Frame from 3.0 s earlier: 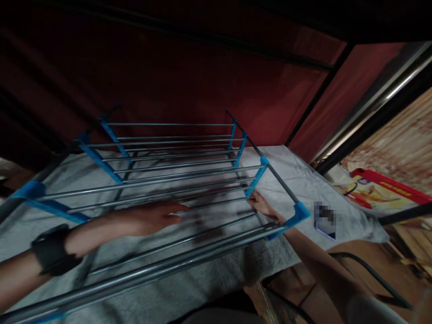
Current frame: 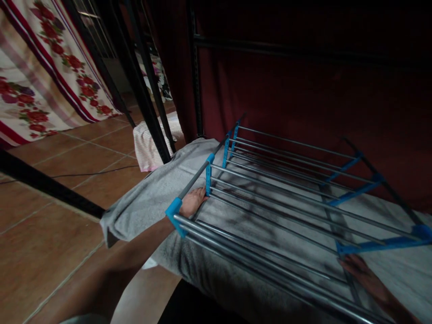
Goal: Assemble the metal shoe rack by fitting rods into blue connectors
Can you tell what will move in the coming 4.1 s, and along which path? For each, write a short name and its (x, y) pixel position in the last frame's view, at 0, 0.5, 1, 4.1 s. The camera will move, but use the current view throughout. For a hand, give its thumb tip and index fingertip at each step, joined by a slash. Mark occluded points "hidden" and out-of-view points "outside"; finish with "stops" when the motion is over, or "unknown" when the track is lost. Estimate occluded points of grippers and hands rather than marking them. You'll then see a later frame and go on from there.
metal shoe rack with blue connectors: (277, 207) (277, 204) (274, 204) (262, 189)

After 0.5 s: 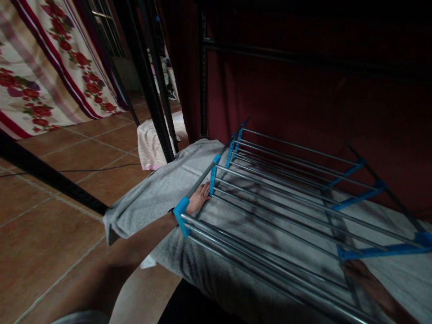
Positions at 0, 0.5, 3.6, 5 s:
metal shoe rack with blue connectors: (280, 207) (276, 206) (265, 191) (262, 194)

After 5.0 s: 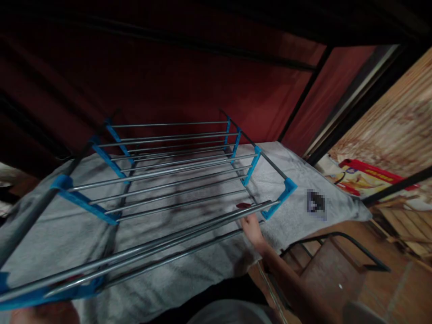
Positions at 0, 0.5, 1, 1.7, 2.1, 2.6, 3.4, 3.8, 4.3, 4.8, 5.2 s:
metal shoe rack with blue connectors: (172, 187) (176, 186) (183, 183) (183, 183) (188, 178) (192, 180) (189, 179) stops
loose metal rod: (172, 243) (175, 240) (176, 237) (188, 224) (189, 223) (199, 257) stops
right hand: (241, 215)/(236, 210) (239, 213)/(236, 208) (253, 212)/(250, 209) (277, 203)/(270, 217) (303, 187)/(286, 185) (297, 182)/(286, 185) (294, 186)/(280, 187) (293, 185)/(279, 183) (294, 185)/(277, 184) (291, 187)/(279, 185) (290, 188)/(277, 185)

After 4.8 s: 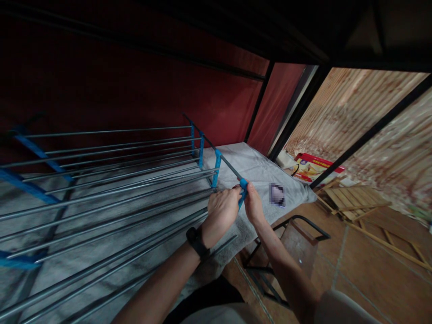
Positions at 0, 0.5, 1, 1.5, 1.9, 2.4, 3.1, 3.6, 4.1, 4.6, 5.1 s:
loose metal rod: (145, 282) (145, 282) (145, 282) (145, 282) (141, 279) (144, 311) (142, 286) (137, 286) (143, 272) (113, 278) (129, 262)
left hand: (239, 195)/(238, 192) (237, 197)/(236, 193) (236, 192)/(235, 192) (237, 200)/(243, 193) (187, 263)/(193, 254) (179, 293)/(187, 286) (173, 275)/(183, 262) (166, 275)/(175, 260) (159, 273)/(174, 253) (150, 266)/(156, 253) (159, 258)/(166, 239)
right hand: (248, 185)/(240, 184) (247, 186)/(238, 185) (246, 181)/(234, 183) (249, 179)/(238, 176) (240, 226)/(237, 222) (219, 260)/(212, 258) (227, 248)/(223, 246) (223, 243)/(220, 238) (219, 238)/(216, 234) (215, 231)/(210, 227) (214, 221)/(207, 217)

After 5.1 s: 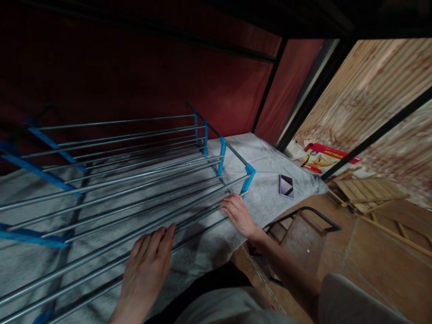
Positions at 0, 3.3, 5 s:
metal shoe rack with blue connectors: (149, 182) (141, 194) (144, 190)
left hand: (172, 242)/(177, 226) (210, 213)/(220, 200) (210, 212)/(217, 201)
right hand: (222, 209)/(216, 206) (255, 176)/(245, 184) (255, 178)/(241, 186)

